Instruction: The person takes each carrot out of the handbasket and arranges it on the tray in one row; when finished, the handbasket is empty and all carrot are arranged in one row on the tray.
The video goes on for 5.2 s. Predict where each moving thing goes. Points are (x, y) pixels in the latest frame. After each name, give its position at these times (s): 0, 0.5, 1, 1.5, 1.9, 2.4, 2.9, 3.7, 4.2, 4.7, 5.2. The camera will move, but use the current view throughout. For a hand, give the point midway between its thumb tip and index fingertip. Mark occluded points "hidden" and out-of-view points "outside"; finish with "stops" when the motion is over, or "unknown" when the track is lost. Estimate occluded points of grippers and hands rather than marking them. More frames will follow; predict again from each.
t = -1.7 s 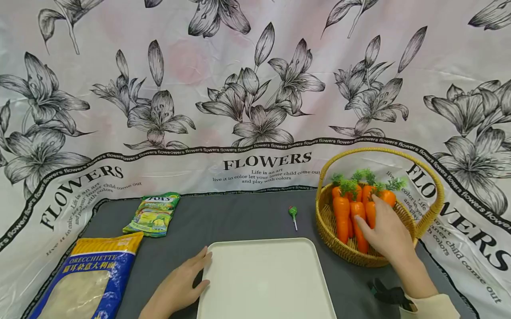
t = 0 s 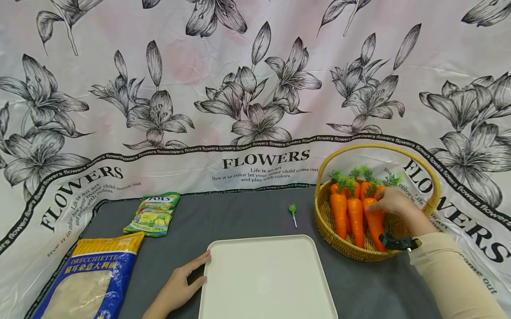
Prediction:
orange carrot with green top: (374, 222) (375, 222) (372, 213) (367, 207) (348, 212) (296, 231) (245, 258) (216, 288) stops
right hand: (373, 204) (374, 206) (373, 195) (369, 183) (352, 188) (301, 206) (249, 231) (220, 259) (220, 260) (222, 259) (230, 251)

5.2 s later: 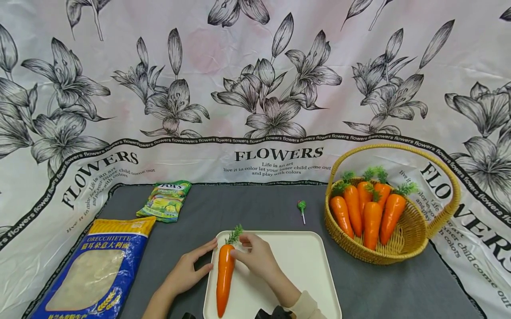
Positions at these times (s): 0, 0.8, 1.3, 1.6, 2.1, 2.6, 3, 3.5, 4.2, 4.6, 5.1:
orange carrot with green top: (371, 224) (371, 224) (371, 224) (371, 224) (371, 224) (371, 224) (370, 225) (369, 225) (368, 223) (370, 217) (367, 211)
right hand: (239, 242) (267, 219) (301, 207) (326, 203) (369, 199) (378, 202) (376, 203) (375, 208) (373, 205) (373, 194) (374, 187)

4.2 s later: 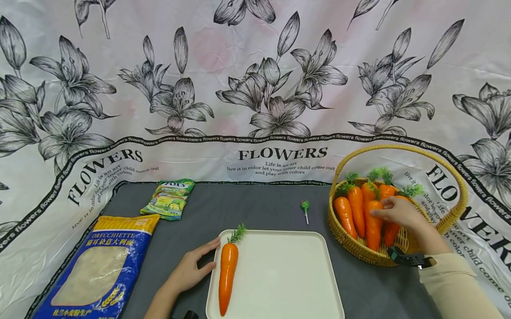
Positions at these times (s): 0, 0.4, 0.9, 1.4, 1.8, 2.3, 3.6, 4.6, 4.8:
orange carrot with green top: (373, 224) (375, 218) (372, 212) (359, 223) (332, 234) (291, 246) (245, 279) stops
right hand: (377, 207) (378, 196) (379, 188) (365, 197) (340, 207) (297, 220) (251, 251) stops

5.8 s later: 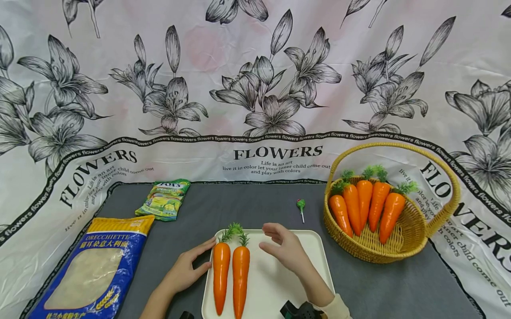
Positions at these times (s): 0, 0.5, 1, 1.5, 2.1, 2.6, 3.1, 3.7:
right hand: (266, 233) (302, 215) (356, 197) (389, 190) (401, 192) (399, 200) stops

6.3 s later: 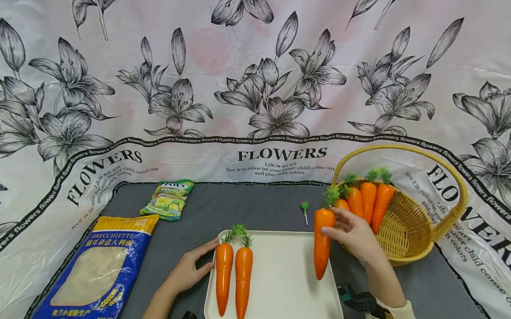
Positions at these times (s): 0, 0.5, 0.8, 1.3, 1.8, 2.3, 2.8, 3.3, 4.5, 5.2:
orange carrot with green top: (322, 242) (292, 255) (271, 272) (261, 282) stops
right hand: (329, 216) (295, 229) (273, 244) (263, 255) (264, 257) (268, 256) (286, 238) (324, 219) (391, 190) (391, 190)

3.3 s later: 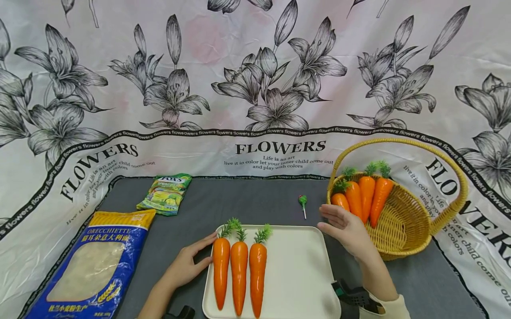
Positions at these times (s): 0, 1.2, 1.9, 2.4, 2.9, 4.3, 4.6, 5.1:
orange carrot with green top: (379, 200) (379, 200) (379, 201) (379, 201) (382, 202) (377, 196) (367, 205) (338, 226)
right hand: (323, 214) (390, 184) (390, 185) (387, 185) (391, 184) (392, 178) (380, 188) (352, 208)

